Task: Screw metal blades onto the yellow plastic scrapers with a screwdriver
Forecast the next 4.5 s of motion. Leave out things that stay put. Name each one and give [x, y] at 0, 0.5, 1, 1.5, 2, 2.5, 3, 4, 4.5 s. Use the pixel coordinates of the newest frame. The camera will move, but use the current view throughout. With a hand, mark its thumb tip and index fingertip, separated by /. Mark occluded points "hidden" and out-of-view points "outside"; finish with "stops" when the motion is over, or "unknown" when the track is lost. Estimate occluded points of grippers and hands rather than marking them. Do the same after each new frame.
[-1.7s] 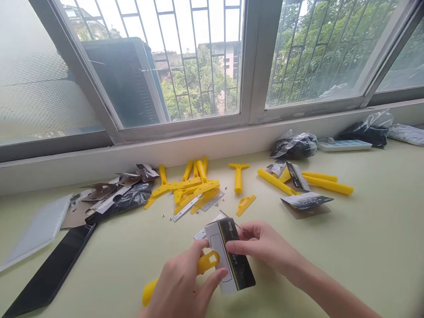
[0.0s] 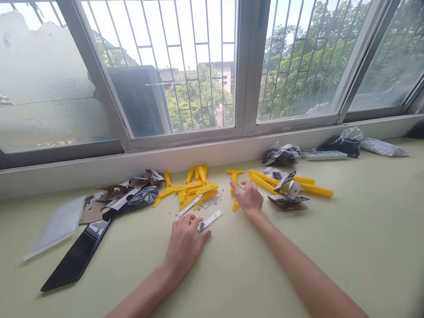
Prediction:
small screwdriver: [240, 185] [251, 181] [250, 195] [248, 220] hidden hidden hidden [269, 283] [272, 289]
yellow plastic scraper handle: [235, 180] [240, 179] [262, 204] [251, 240] [248, 251] [242, 259] [239, 262] [238, 274] [236, 278]
metal scraper blade: [209, 221] [210, 221] [210, 224] [199, 217] [208, 231] [204, 234] [204, 284] [209, 311] [199, 311]
left hand: [207, 230]/[207, 224] [205, 226]/[208, 231] [206, 226]/[205, 231] [195, 220]/[196, 221] [209, 230]/[209, 232] [210, 230]/[208, 234] [208, 259]/[211, 270] [201, 279]/[212, 296] [201, 284]/[219, 288]
right hand: [237, 185]/[243, 182] [239, 181]/[240, 182] [263, 198]/[257, 210] [241, 233]/[235, 240] [234, 255]/[228, 246] [234, 263]/[238, 264] [246, 268]/[232, 262] [250, 274]/[232, 266] [249, 278]/[231, 267]

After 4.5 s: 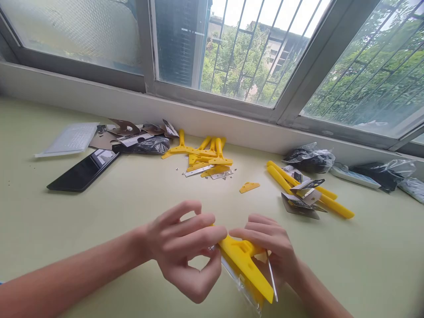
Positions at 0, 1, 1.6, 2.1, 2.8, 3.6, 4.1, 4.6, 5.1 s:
small screwdriver: [271, 272] [263, 259] [262, 258] [260, 258] [259, 298] [233, 233] stops
yellow plastic scraper handle: [248, 252] [249, 239] [241, 230] [248, 236] [246, 252] [238, 237] stops
metal scraper blade: [238, 281] [233, 234] [225, 210] [229, 231] [243, 280] [207, 223] [209, 222] stops
left hand: [200, 240]/[221, 252] [214, 234]/[218, 239] [216, 215]/[207, 221] [216, 231]/[210, 236] [217, 268]/[207, 282] [226, 222]/[225, 225] [223, 223]/[223, 225] [220, 226]/[218, 226] [219, 219]/[223, 225]
right hand: [244, 253]/[231, 237] [247, 247]/[237, 244] [235, 240]/[251, 247] [239, 237]/[243, 240] [244, 251]/[245, 249] [224, 239]/[224, 222] [230, 231]/[215, 213] stops

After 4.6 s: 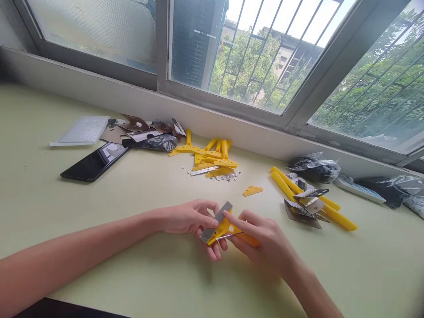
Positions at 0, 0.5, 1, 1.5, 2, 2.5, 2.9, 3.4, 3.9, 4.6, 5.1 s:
small screwdriver: [233, 234] [233, 233] [235, 235] [234, 237] [230, 235] [228, 233] [230, 231] [233, 226] [237, 237] [244, 309] [251, 313]
yellow plastic scraper handle: [245, 238] [245, 237] [247, 239] [245, 240] [243, 238] [239, 237] [242, 236] [248, 232] [248, 235] [252, 269] [252, 269]
metal scraper blade: [217, 222] [215, 220] [217, 223] [216, 224] [215, 217] [214, 209] [217, 209] [227, 209] [231, 216] [252, 297] [253, 299]
left hand: [225, 225]/[222, 225] [225, 218]/[228, 225] [223, 227]/[227, 227] [223, 228]/[225, 227] [224, 227]/[220, 209] [212, 215]/[206, 223] [220, 212]/[214, 216] [227, 212]/[215, 219] [223, 225]/[215, 230] [220, 267]/[203, 290] [221, 263]/[223, 283]
right hand: [235, 235]/[223, 215] [234, 235]/[221, 213] [236, 237]/[225, 215] [236, 236]/[224, 217] [232, 234]/[222, 217] [229, 233]/[227, 225] [231, 231]/[233, 228] [238, 226]/[240, 225] [238, 232]/[242, 233] [251, 264]/[246, 265] [252, 260]/[248, 265]

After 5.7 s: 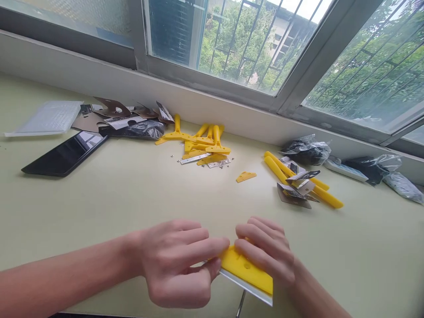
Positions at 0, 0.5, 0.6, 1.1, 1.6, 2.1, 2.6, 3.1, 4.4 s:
small screwdriver: [242, 301] [242, 300] [241, 300] [242, 299] [260, 299] [255, 298] [226, 222] [257, 178] [253, 169]
yellow plastic scraper handle: [244, 257] [244, 255] [243, 256] [244, 255] [241, 251] [239, 252] [233, 242] [241, 231] [238, 228]
metal scraper blade: [244, 285] [244, 283] [243, 282] [244, 281] [245, 276] [240, 275] [205, 232] [203, 221] [203, 221]
left hand: [211, 258]/[194, 286] [213, 258]/[198, 279] [214, 258]/[199, 279] [212, 258]/[200, 280] [225, 285]/[217, 268] [224, 285]/[227, 262] [223, 229]/[218, 225] [213, 221]/[215, 213] [210, 221]/[216, 209]
right hand: [242, 250]/[236, 250] [243, 250]/[236, 250] [243, 250]/[236, 250] [242, 250]/[236, 250] [253, 270]/[245, 260] [242, 261]/[239, 258] [216, 222]/[234, 230] [242, 180]/[247, 182] [247, 170]/[243, 174]

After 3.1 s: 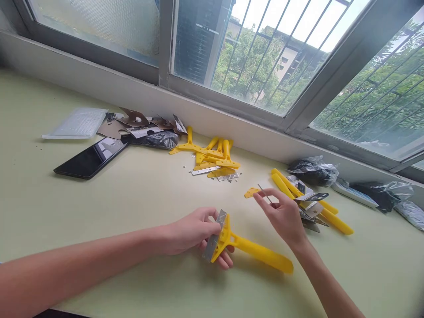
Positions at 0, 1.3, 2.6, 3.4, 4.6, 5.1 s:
small screwdriver: [267, 196] [262, 186] [230, 217] [229, 235] outside outside
yellow plastic scraper handle: [252, 249] [249, 246] [243, 246] [246, 250] [263, 273] [261, 275]
metal scraper blade: [215, 235] [214, 235] [217, 222] [221, 225] [255, 302] [253, 306]
small yellow clamp plate: [252, 193] [252, 188] [219, 234] [222, 239] hidden hidden
left hand: [225, 236]/[225, 228] [221, 235]/[226, 223] [228, 224]/[232, 224] [227, 216]/[227, 236] [227, 275]/[215, 298] [227, 282]/[216, 305]
right hand: [252, 197]/[256, 199] [257, 187]/[252, 190] [229, 224]/[228, 211] [228, 240]/[227, 217] [256, 275]/[246, 266] [255, 276]/[244, 270]

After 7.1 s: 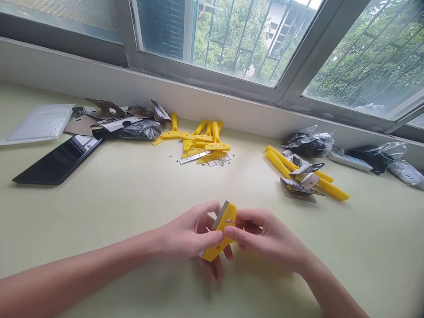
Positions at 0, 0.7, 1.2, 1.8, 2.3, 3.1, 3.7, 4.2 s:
small screwdriver: [233, 222] [243, 216] [250, 212] [244, 220] [238, 227] [230, 222] [238, 265] [244, 281]
yellow plastic scraper handle: [242, 240] [254, 249] [258, 247] [245, 242] [238, 244] [246, 249] [255, 247] [265, 251]
metal scraper blade: [215, 226] [217, 228] [225, 225] [220, 233] [215, 232] [210, 231] [220, 245] [232, 261]
small yellow clamp plate: [221, 233] [223, 234] [231, 230] [226, 237] [220, 238] [216, 238] [230, 249] [244, 261]
left hand: [238, 232]/[231, 230] [224, 222]/[226, 228] [225, 231]/[235, 230] [228, 218]/[226, 232] [236, 242]/[231, 235] [237, 236]/[229, 231] [225, 249]/[234, 256] [223, 265]/[243, 274]
right hand: [227, 228]/[222, 241] [232, 228]/[230, 243] [239, 226]/[234, 237] [233, 236]/[227, 243] [227, 239]/[232, 250] [229, 232]/[230, 248] [243, 250]/[235, 247] [243, 259]/[233, 249]

